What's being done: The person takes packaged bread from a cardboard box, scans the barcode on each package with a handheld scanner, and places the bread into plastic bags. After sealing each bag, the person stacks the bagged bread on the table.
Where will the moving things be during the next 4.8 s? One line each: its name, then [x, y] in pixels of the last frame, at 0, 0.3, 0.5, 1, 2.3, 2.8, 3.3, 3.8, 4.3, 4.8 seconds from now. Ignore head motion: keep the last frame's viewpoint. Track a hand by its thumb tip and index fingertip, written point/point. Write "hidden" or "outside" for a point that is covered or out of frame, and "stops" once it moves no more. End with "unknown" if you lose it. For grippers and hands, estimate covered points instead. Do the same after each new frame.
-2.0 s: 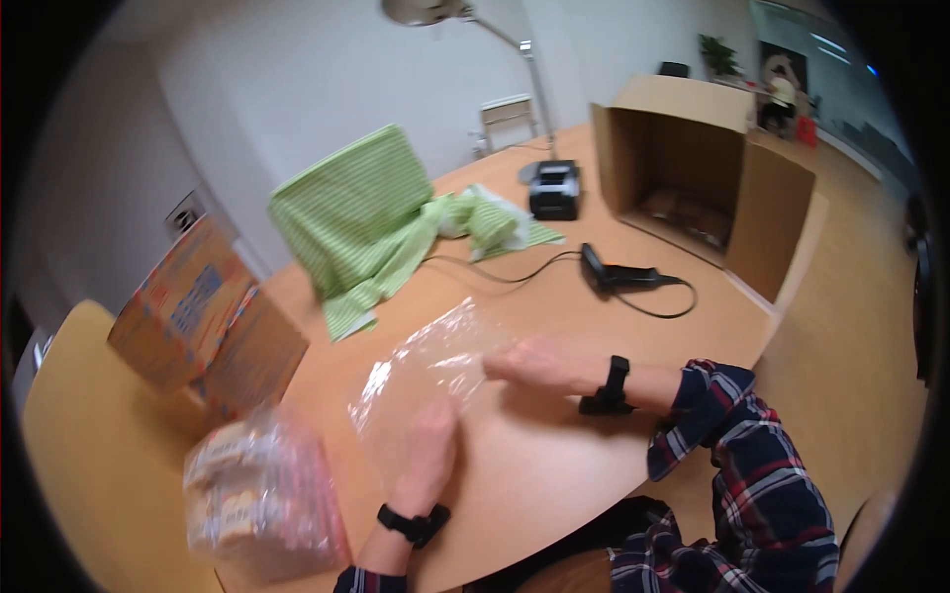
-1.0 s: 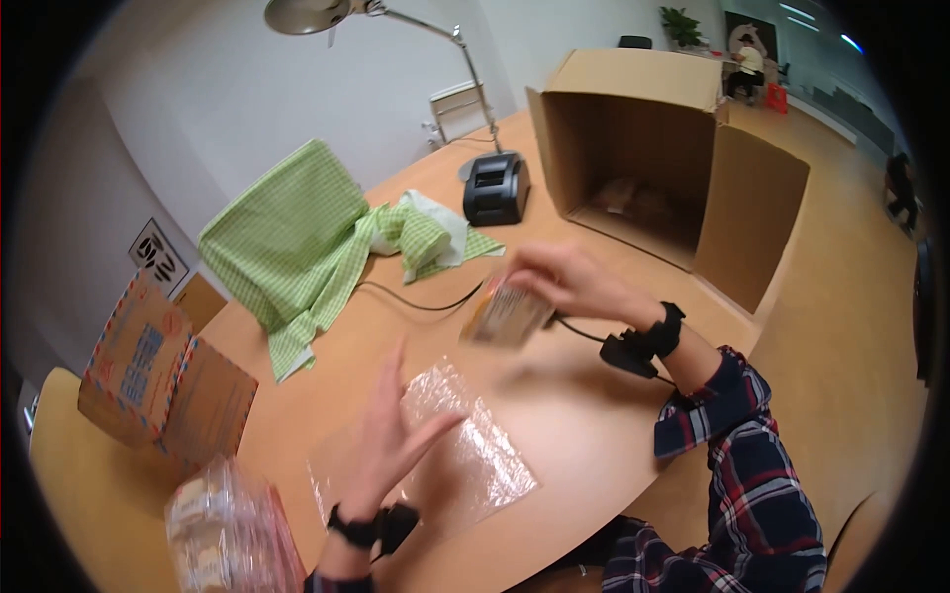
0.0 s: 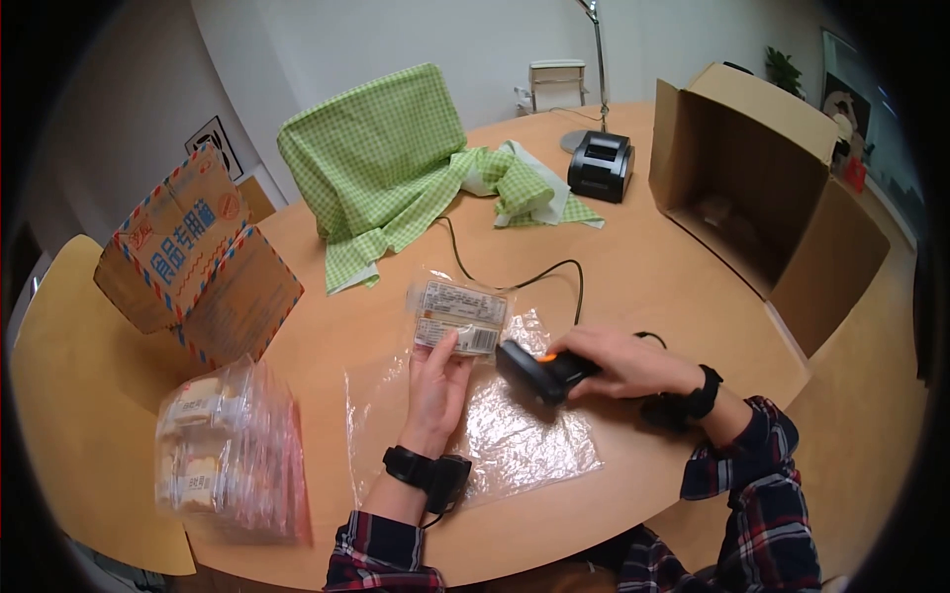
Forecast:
black handheld barcode scanner: [546, 371] [627, 274] [638, 268] [649, 271] [649, 271] [649, 271] [649, 271] [644, 262] [570, 349] [627, 279]
packaged bread slice with green sticker: [460, 317] [498, 351] [523, 365] [611, 334] [393, 401] stops
packaged bread slice: [717, 211] [717, 211] [717, 211] [717, 211] [717, 211] [714, 200] [710, 185] [534, 351] [441, 320] [469, 356]
left hand: [445, 334]/[441, 312] [484, 360]/[490, 348] [518, 375]/[520, 374] [512, 443]/[503, 426] [437, 446]/[423, 422] [466, 464]/[448, 413] [458, 445]/[432, 385] [509, 342]/[502, 336] [404, 343]/[414, 335] [414, 371]/[420, 352]
right hand: [574, 400]/[559, 357] [640, 298]/[641, 266] [647, 274]/[652, 246] [619, 290]/[616, 296] [426, 391]/[434, 414] [698, 207]/[699, 204] [727, 178]/[724, 179] [629, 280]/[637, 245] [601, 382]/[582, 334] [644, 301]/[639, 268]

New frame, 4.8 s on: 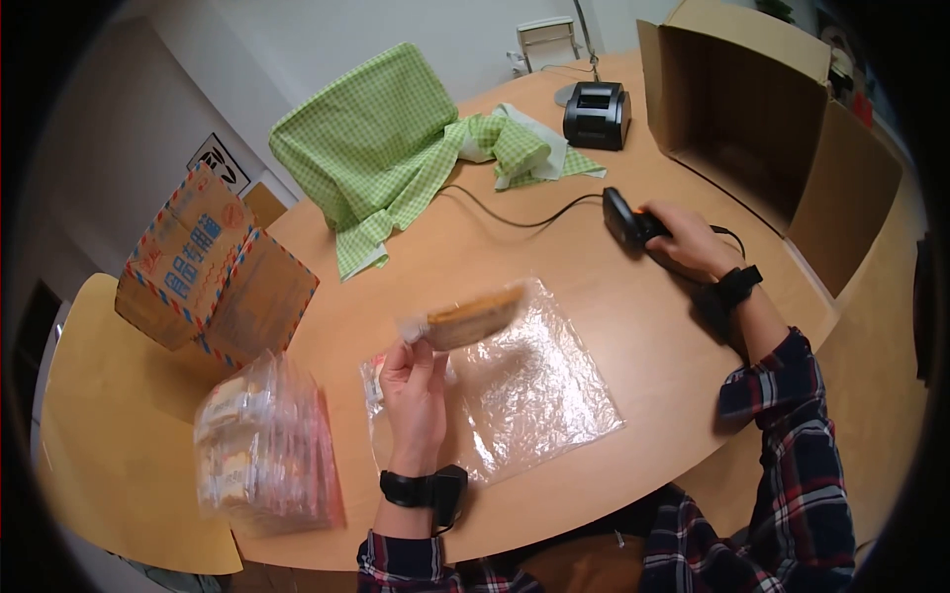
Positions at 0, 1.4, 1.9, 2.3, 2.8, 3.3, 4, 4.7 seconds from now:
clear plastic zip bag: [493, 393] [465, 400] [466, 406] [520, 388] stops
black handheld barcode scanner: [634, 225] [644, 218] [644, 218] [644, 218] [644, 218] [644, 218] [592, 300] [673, 201]
packaged bread slice: [468, 320] [599, 315] [411, 437] stops
packaged bread slice: [752, 160] [752, 160] [752, 160] [752, 160] [745, 151] [563, 315] [468, 292] [538, 315]
left hand: [417, 342]/[421, 322] [492, 394]/[489, 393] [508, 393]/[505, 393] [497, 406]/[474, 361] [514, 425]/[485, 368] [534, 328]/[499, 279] [450, 298]/[437, 284] [512, 360]/[522, 344]
right hand: [653, 246]/[644, 212] [617, 253]/[618, 267] [484, 411]/[477, 403] [623, 203]/[616, 215] [747, 164]/[744, 162] [591, 270]/[581, 262] [628, 328]/[595, 283] [624, 219]/[632, 182]

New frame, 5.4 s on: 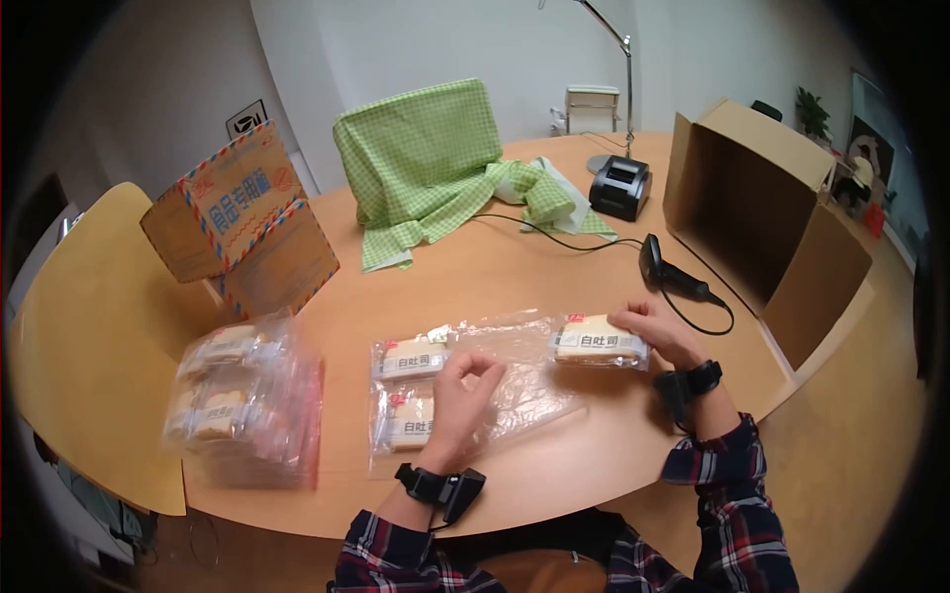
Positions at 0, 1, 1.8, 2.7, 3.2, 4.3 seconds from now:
clear plastic zip bag: [478, 388] [463, 397] [455, 397] [218, 374] [228, 368] [236, 372]
packaged bread slice with green sticker: [413, 357] [413, 357] [422, 367] [200, 349] [206, 347] hidden
packaged bread slice: [411, 420] [411, 420] [420, 430] [188, 400] [192, 399] hidden
packaged bread slice: [600, 341] [507, 359] [499, 358] [238, 353] [242, 352] [237, 359]
left hand: [500, 370]/[494, 372] [554, 431]/[541, 370] [385, 400]/[377, 387] [171, 382]/[174, 385] [210, 371]/[202, 350] [174, 414]/[189, 413]
right hand: [611, 317]/[614, 328] [540, 370]/[546, 374] [526, 315]/[541, 326] [255, 373]/[269, 365] [229, 388]/[234, 346] [264, 391]/[296, 379]

